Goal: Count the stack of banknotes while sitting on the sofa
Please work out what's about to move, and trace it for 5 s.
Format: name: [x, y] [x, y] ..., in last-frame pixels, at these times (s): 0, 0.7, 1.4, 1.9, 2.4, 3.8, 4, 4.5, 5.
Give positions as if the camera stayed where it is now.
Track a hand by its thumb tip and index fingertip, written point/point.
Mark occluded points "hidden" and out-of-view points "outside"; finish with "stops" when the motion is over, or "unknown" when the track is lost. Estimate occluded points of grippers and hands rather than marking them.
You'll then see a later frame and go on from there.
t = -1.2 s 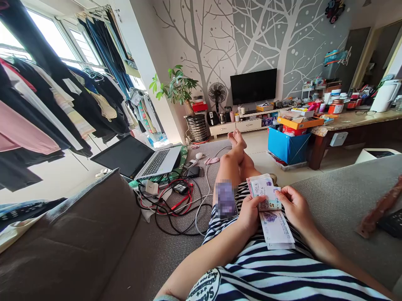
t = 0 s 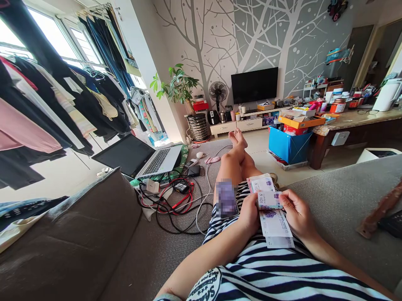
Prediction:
left hand: [264, 193]/[268, 193] [263, 190]/[267, 194] [263, 189]/[268, 193] [263, 189]/[267, 193] [263, 189]/[266, 192] [262, 188]/[268, 189] [261, 189]/[266, 189] [272, 192]/[279, 190] [268, 194]/[270, 190]
right hand: [279, 196]/[279, 205] [278, 196]/[278, 205] [278, 196]/[277, 206] [278, 197]/[276, 203] [278, 197]/[277, 205] [276, 194]/[276, 200] [278, 197]/[278, 210] [271, 205]/[277, 186] [272, 192]/[276, 190]

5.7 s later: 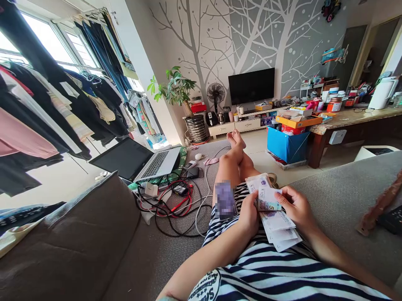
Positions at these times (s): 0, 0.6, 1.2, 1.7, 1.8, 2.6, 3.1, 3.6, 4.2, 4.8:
left hand: [259, 190]/[265, 192] [264, 195]/[267, 196] [266, 196]/[268, 195] [266, 197]/[268, 196] [266, 197]/[268, 197] [267, 196]/[269, 196] [267, 197]/[267, 197] [268, 197]/[267, 192] [263, 191]/[267, 195] [266, 196]/[266, 196]

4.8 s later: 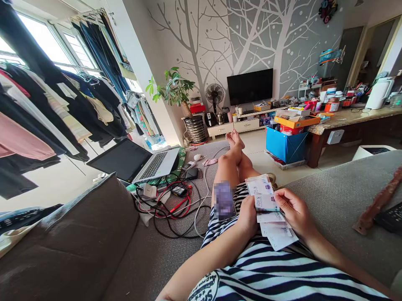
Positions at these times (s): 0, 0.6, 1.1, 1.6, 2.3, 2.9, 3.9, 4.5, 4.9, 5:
left hand: [264, 197]/[265, 197] [265, 197]/[265, 198] [265, 196]/[264, 193] [260, 189]/[264, 193] unknown
right hand: [274, 196]/[272, 202] [275, 197]/[274, 204] [276, 191]/[280, 198] [275, 193]/[278, 203] [275, 195]/[274, 201] [274, 196]/[272, 202] [274, 197]/[272, 204] [276, 191]/[279, 202] stops

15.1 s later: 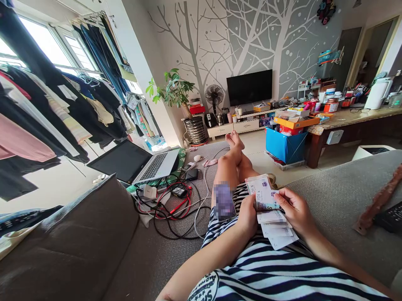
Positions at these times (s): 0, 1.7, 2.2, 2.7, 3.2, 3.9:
left hand: [259, 191]/[263, 197] [260, 194]/[264, 199] [261, 195]/[265, 199] [260, 193]/[262, 196] [266, 198]/[266, 193] [258, 192]/[265, 197]

